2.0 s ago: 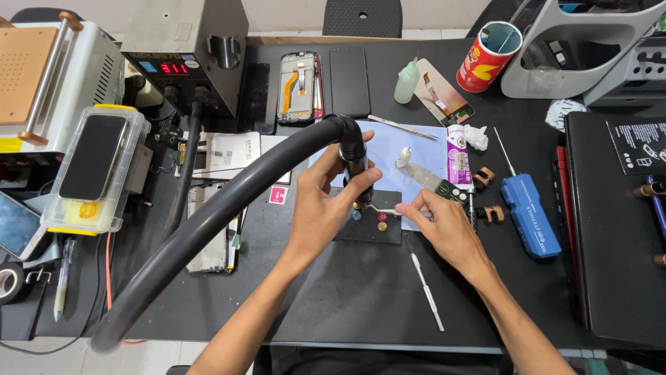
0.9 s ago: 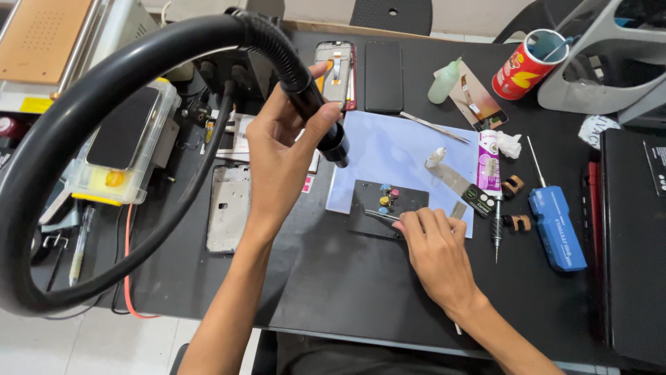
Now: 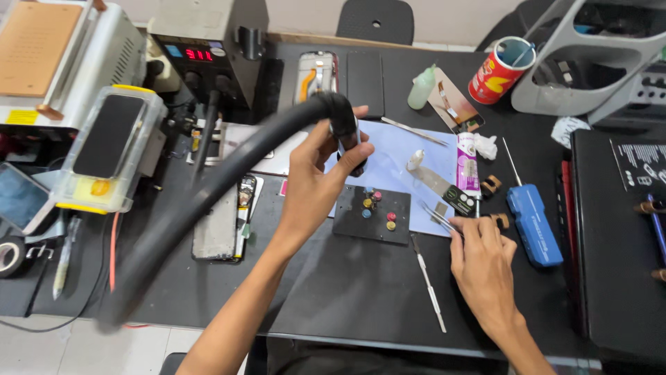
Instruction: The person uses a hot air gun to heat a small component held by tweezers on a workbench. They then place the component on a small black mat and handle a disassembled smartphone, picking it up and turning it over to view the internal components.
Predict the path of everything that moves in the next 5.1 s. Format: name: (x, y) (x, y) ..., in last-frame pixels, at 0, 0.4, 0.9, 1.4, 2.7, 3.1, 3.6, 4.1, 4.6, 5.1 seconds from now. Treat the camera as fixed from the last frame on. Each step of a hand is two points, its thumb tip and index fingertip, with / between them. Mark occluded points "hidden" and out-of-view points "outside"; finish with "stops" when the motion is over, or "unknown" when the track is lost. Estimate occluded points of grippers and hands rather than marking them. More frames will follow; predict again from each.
black hot air gun with hose: (349, 141) (346, 149) (377, 154) (372, 86) (263, 49) (260, 48) (260, 48) (249, 45) stops
left hand: (369, 149)/(362, 111) (366, 166)/(366, 128) (367, 188)/(371, 139) (404, 298)/(392, 269) (275, 214)/(240, 143) (276, 212)/(248, 137) (282, 217)/(255, 139) (261, 214)/(235, 140) (248, 197)/(235, 140) (336, 251)/(358, 231)
right hand: (451, 236)/(453, 223) (430, 227)/(425, 229) (395, 177)/(374, 185) (363, 143)/(351, 133) (266, 110)/(264, 99) (256, 106)/(254, 96) (254, 105)/(260, 97) (286, 130)/(289, 108) (443, 215)/(442, 205) (441, 251)/(449, 234)

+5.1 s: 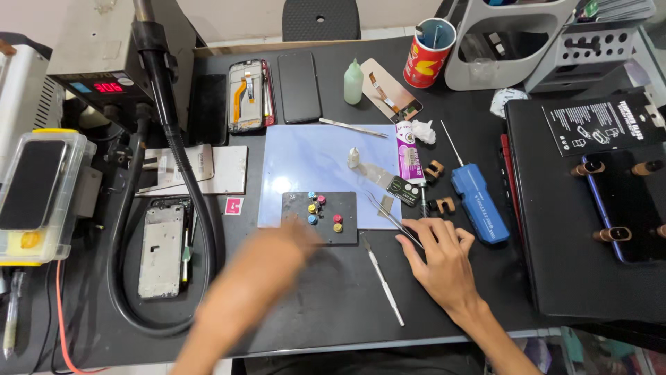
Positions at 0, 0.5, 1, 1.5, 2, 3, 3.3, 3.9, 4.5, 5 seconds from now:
metal tweezers: (399, 224) (400, 224) (404, 219) (418, 215) (415, 221) stops
small black mat with colored knobs: (319, 218) (319, 218) (319, 218) (319, 218) (320, 219) (296, 196) (294, 189) (289, 180) (287, 163) (285, 163)
left hand: (293, 261)/(313, 237) (450, 363)/(463, 347) outside/(504, 373) outside/(486, 371) (318, 254)/(316, 268) (294, 237)/(295, 242) (294, 234)/(294, 240) (292, 230)/(294, 238) (234, 220)/(229, 219) (230, 238)/(166, 202)
right hand: (401, 242)/(407, 224) (401, 236)/(407, 220) (407, 230)/(410, 220) (412, 228)/(419, 211) (348, 253)/(357, 196) (310, 242)/(331, 182) (299, 232)/(323, 180) (293, 213)/(315, 169) (298, 209)/(302, 175) (236, 231)/(233, 197)

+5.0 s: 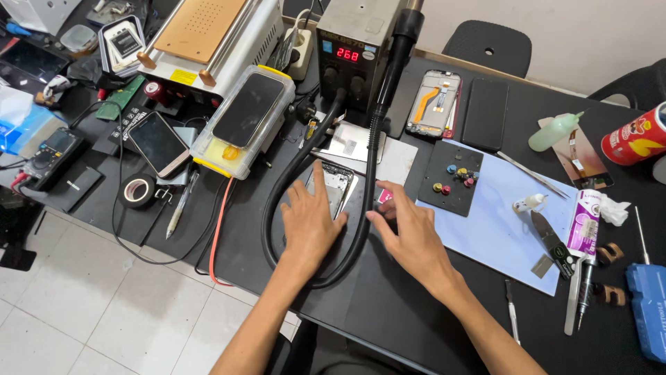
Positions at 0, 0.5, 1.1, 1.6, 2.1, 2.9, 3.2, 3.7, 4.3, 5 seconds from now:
gray phone midframe: (329, 196) (329, 197) (328, 196) (319, 189) (332, 190) (387, 235) (417, 261) (442, 249) stops
opened phone body with battery: (348, 197) (347, 198) (346, 197) (338, 188) (349, 195) (403, 234) (434, 261) (447, 253) (442, 257) (441, 256)
left hand: (347, 218)/(313, 162) (345, 217)/(303, 164) (345, 219)/(308, 163) (331, 204)/(295, 149) (337, 211)/(301, 144) (375, 255)/(355, 172) (405, 282)/(388, 201) (426, 267)/(406, 195) (426, 261)/(402, 192) (423, 256)/(401, 193)
right hand: (370, 217)/(380, 185) (368, 222)/(381, 189) (371, 222)/(381, 195) (406, 237)/(407, 222) (368, 197)/(373, 195) (376, 170)/(378, 167) (436, 179)/(432, 165) (488, 279)/(485, 264) (483, 282)/(481, 268) (481, 279)/(479, 268)

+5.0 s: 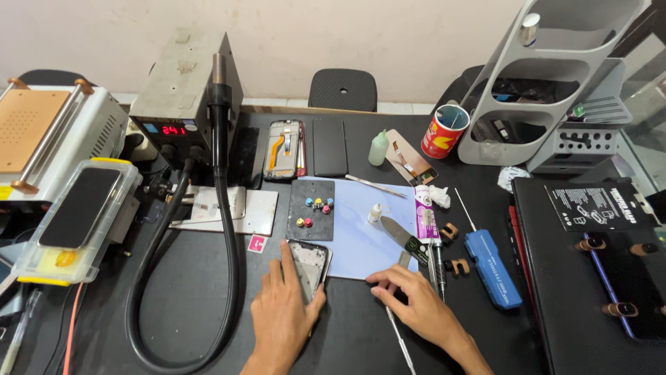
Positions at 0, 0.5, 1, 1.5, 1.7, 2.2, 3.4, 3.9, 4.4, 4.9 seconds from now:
gray phone midframe: (305, 280) (351, 282) (367, 271) (372, 282) (371, 293) (378, 321) (378, 325) (355, 313) (357, 326) (346, 299)
opened phone body with battery: (321, 286) (294, 280) stops
left hand: (321, 290)/(281, 238) (356, 315)/(339, 254) (351, 298)/(317, 234) (348, 318)/(326, 236) (348, 329)/(333, 240) (343, 307)/(384, 260) (373, 325)/(381, 274) (333, 263)/(387, 285) (341, 269)/(397, 297) (325, 254)/(378, 265)
right hand: (374, 292)/(372, 281) (386, 292)/(380, 263) (407, 274)/(399, 255) (419, 286)/(408, 260) (419, 300)/(405, 277) (415, 288)/(406, 278) (393, 297)/(399, 281) (404, 278)/(419, 280) (412, 265)/(414, 259) (423, 270)/(420, 272)

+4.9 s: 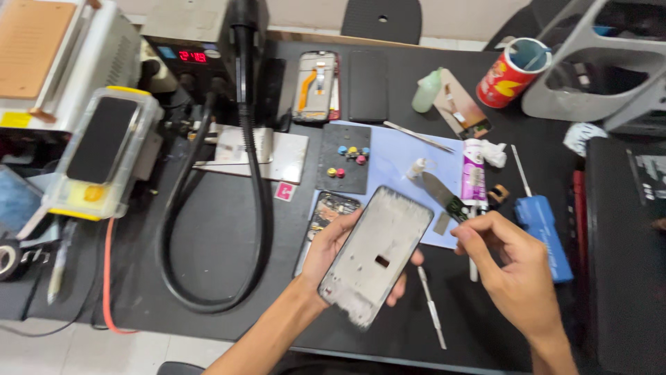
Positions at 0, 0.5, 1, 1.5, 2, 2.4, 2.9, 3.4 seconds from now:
gray phone midframe: (376, 256) (356, 213) (353, 213) (370, 234) (384, 259) (381, 252) (382, 254) (393, 270)
left hand: (356, 208)/(414, 225) (307, 181)/(382, 178) (304, 176)/(385, 179) (329, 195)/(402, 210) (355, 215)/(417, 234) (351, 213)/(411, 230) (365, 216)/(406, 223) (369, 227)/(424, 251)
right hand: (462, 234)/(458, 236) (425, 257)/(423, 255) (417, 272)/(417, 266) (434, 256)/(432, 250) (416, 262)/(422, 220) (443, 256)/(444, 259) (435, 239)/(448, 204) (429, 240)/(435, 224)

